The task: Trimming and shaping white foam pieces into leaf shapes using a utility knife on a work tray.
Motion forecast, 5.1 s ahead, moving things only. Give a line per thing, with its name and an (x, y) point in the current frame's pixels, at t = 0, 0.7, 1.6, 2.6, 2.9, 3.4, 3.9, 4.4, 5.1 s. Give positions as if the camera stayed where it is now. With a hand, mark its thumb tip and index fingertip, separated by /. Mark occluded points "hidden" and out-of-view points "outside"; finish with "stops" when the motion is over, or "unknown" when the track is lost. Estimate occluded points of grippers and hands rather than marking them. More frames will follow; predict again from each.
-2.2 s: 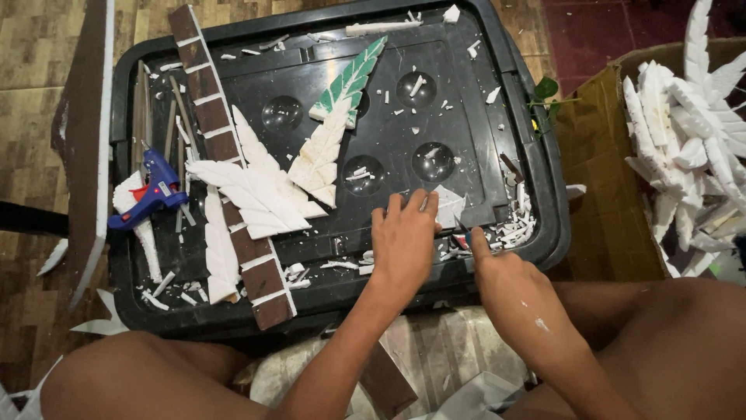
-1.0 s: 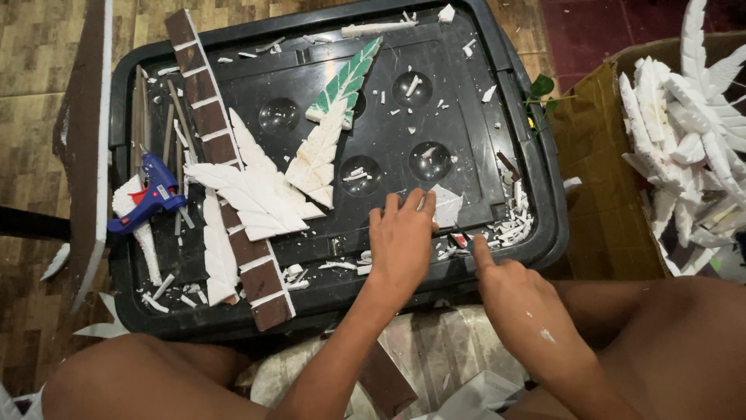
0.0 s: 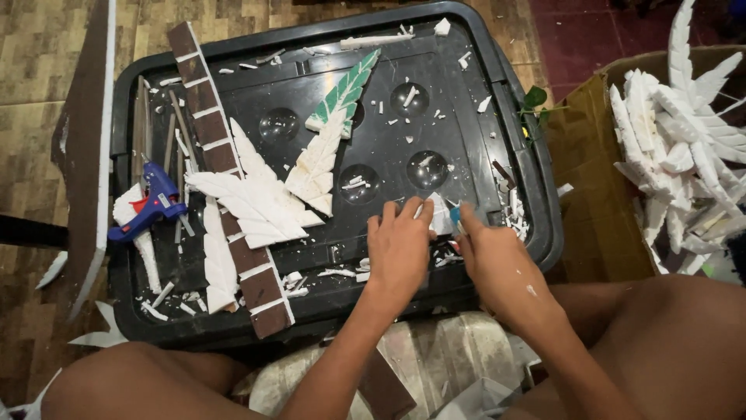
blue utility knife: (456, 216) (451, 214) (458, 232) (468, 247) (471, 250) (493, 230) (455, 216) (456, 215) (448, 208)
right hand: (462, 240)/(460, 211) (460, 239)/(458, 211) (475, 267)/(475, 229) (483, 288)/(484, 246) (485, 287)/(487, 247) (500, 266)/(499, 222) (460, 244)/(456, 211) (461, 244)/(457, 209) (458, 232)/(451, 207)

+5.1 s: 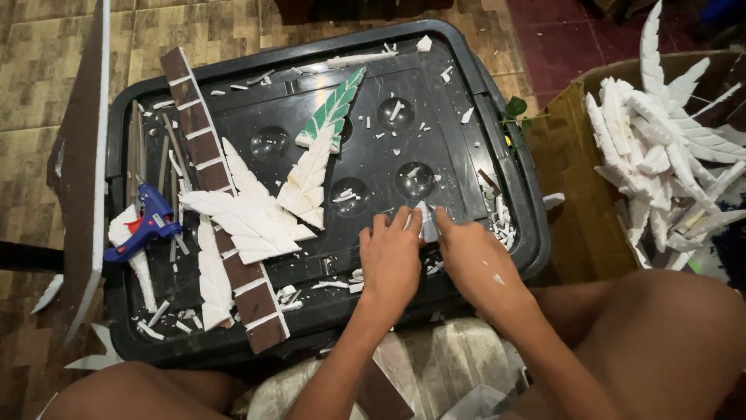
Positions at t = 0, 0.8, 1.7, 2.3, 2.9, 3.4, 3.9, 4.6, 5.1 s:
blue utility knife: (434, 217) (448, 241) (504, 225) (472, 216) (473, 229) stops
small foam leaf with grey base: (425, 222) (429, 220) (434, 223) (407, 238) (416, 189) (411, 202) (409, 196) stops
large curved white foam leaf: (245, 222) (245, 222) (245, 222) (245, 222) (245, 222) (240, 223) (230, 221) (208, 211) (245, 216)
yellow-stained white foam leaf: (307, 181) (307, 181) (307, 181) (307, 181) (307, 181) (307, 181) (307, 181) (325, 167) (367, 188)
left hand: (420, 243)/(418, 214) (416, 240)/(413, 207) (420, 244)/(421, 210) (402, 255)/(425, 218) (259, 212)/(245, 199) (248, 221)/(216, 239) (243, 225)/(218, 236) (230, 217)/(213, 224) (270, 219)/(260, 215)
right hand: (447, 240)/(439, 216) (469, 274)/(463, 241) (506, 244)/(502, 215) (450, 223)/(451, 197) (446, 221)/(441, 208) (432, 225)/(437, 220) (373, 222)/(358, 189) (327, 206)/(354, 167) (372, 227)/(371, 218)

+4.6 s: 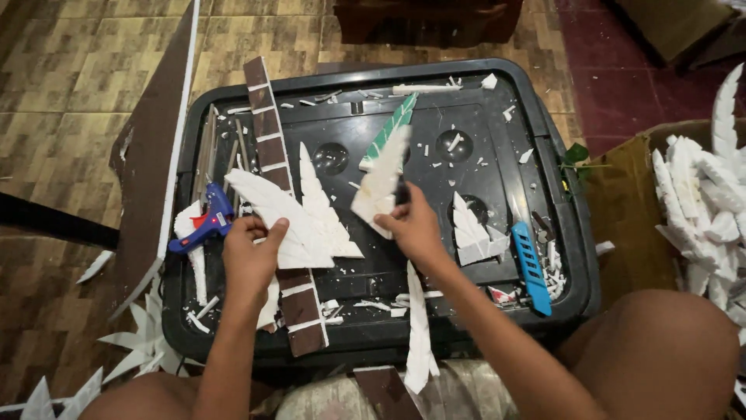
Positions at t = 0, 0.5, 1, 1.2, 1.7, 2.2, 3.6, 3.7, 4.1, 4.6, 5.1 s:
small foam leaf with grey base: (469, 231) (469, 231) (469, 231) (469, 231) (469, 231) (469, 231) (469, 231) (469, 231) (469, 231) (462, 229) (469, 212)
large curved white foam leaf: (281, 218) (329, 230) (336, 228) (338, 226) (340, 223) (334, 222) (345, 202) (346, 205) (343, 209) (317, 201) (310, 204)
yellow-stained white foam leaf: (381, 184) (428, 211) (427, 215) (427, 214) (431, 211) (429, 207) (441, 199) (442, 199) (440, 199) (406, 185) (390, 175)
left hand: (283, 222)/(265, 227) (326, 229)/(314, 224) (340, 236)/(328, 229) (342, 231)/(327, 225) (337, 233)/(325, 225) (374, 254)/(341, 221) (392, 240)/(359, 217) (395, 242)/(359, 213) (414, 250)/(351, 215) (381, 233)/(322, 208) (370, 227)/(305, 202)
right hand: (374, 221)/(403, 186) (422, 249)/(420, 239) (419, 258)/(418, 247) (417, 257)/(417, 247) (418, 256)/(417, 247) (417, 249)/(413, 232) (409, 261)/(414, 224) (408, 261)/(413, 225) (408, 263)/(413, 226) (458, 235)/(477, 223) (463, 211)/(477, 195)

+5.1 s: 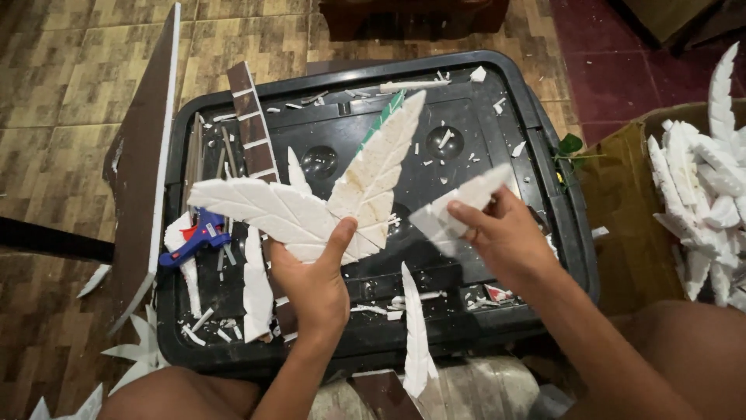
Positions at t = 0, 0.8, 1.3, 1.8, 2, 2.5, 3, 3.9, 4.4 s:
small foam leaf with grey base: (458, 209) (439, 213) (436, 212) (437, 207) (436, 209) (446, 214) (448, 217) (449, 216) (430, 224)
large curved white foam leaf: (279, 213) (271, 219) (266, 220) (290, 213) (287, 213) (294, 215) (295, 215) (284, 214) (279, 217)
yellow-stained white foam leaf: (373, 175) (376, 162) (376, 163) (383, 159) (378, 164) (389, 170) (391, 171) (380, 164) (358, 155)
left hand: (357, 229)/(291, 206) (362, 226)/(284, 208) (361, 226)/(280, 210) (353, 223)/(327, 216) (351, 225)/(317, 212) (361, 230)/(324, 213) (364, 229)/(325, 211) (354, 220)/(328, 218) (358, 214)/(299, 204)
right hand: (453, 208)/(466, 191) (446, 209)/(458, 203) (441, 212)/(451, 204) (452, 208)/(444, 211) (450, 208)/(444, 213) (448, 210)/(444, 216) (447, 212)/(443, 220) (450, 214)/(444, 225) (432, 228)/(429, 233)

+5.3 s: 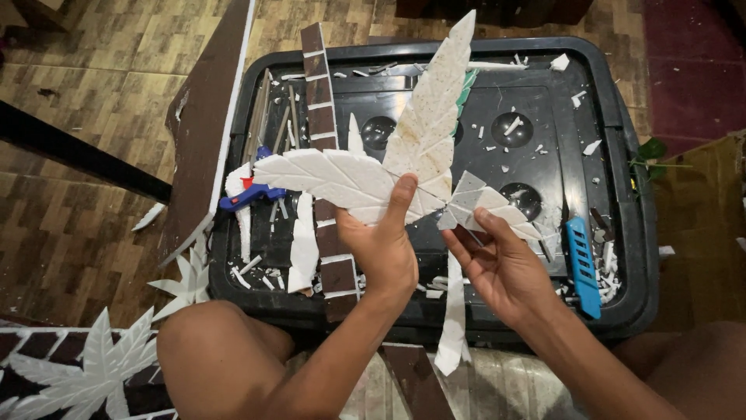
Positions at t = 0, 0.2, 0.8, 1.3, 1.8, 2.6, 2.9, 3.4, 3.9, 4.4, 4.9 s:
blue utility knife: (583, 262) (583, 262) (583, 262) (583, 262) (583, 262) (583, 262) (583, 262) (583, 262) (583, 262) (595, 242) (548, 267)
small foam leaf with grey base: (486, 209) (477, 207) (483, 210) (484, 209) (483, 208) (487, 211) (488, 212) (504, 200) (517, 164) (537, 160) (537, 160)
large curved white foam leaf: (337, 180) (330, 182) (342, 183) (340, 181) (340, 180) (347, 180) (348, 181) (329, 182) (355, 190) (361, 188) (380, 205)
yellow-stained white foam leaf: (429, 120) (425, 121) (428, 131) (428, 129) (428, 129) (435, 130) (436, 131) (421, 133) (424, 176) (449, 184) (480, 196)
left hand: (421, 185)/(357, 165) (417, 185)/(358, 170) (405, 188)/(367, 167) (405, 187)/(371, 169) (406, 187)/(368, 167) (410, 189)/(377, 174) (411, 188)/(376, 174) (409, 192)/(359, 180) (414, 202)/(367, 195) (436, 198)/(419, 162) (485, 203)/(460, 183)
right hand: (485, 213)/(481, 224) (480, 213)/(479, 224) (490, 216)/(486, 221) (488, 216)/(483, 218) (487, 215)/(482, 218) (488, 217)/(482, 219) (489, 217)/(484, 219) (504, 202)/(502, 209) (522, 226)/(552, 193) (590, 269)/(616, 270) (547, 304)/(553, 267)

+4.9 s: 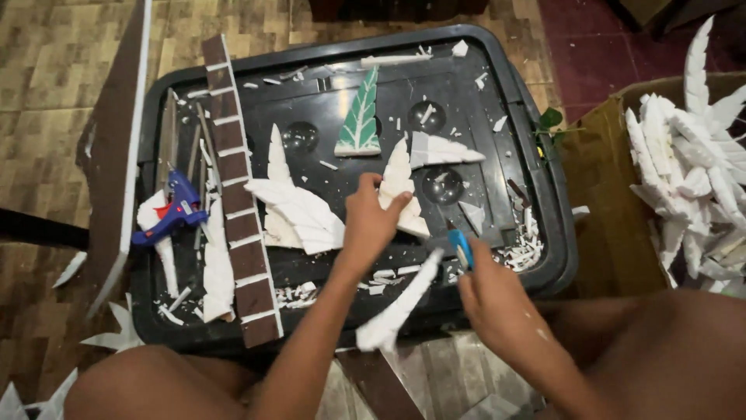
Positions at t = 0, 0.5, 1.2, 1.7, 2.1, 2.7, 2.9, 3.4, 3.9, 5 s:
blue utility knife: (460, 247) (434, 239) (431, 237) (430, 237) (428, 236) hidden hidden hidden hidden hidden
left hand: (404, 198)/(380, 181) (407, 212)/(386, 190) (408, 211)/(386, 189) (408, 211)/(386, 189) (407, 212)/(385, 190) (409, 213)/(386, 192) stops
right hand: (466, 282)/(469, 246) (450, 282)/(442, 233) (449, 279)/(440, 232) (446, 281)/(437, 234) (441, 281)/(435, 234) (439, 279)/(438, 232) (438, 282)/(439, 234) (439, 279)/(438, 233) (438, 279)/(436, 234) (445, 294)/(443, 246)

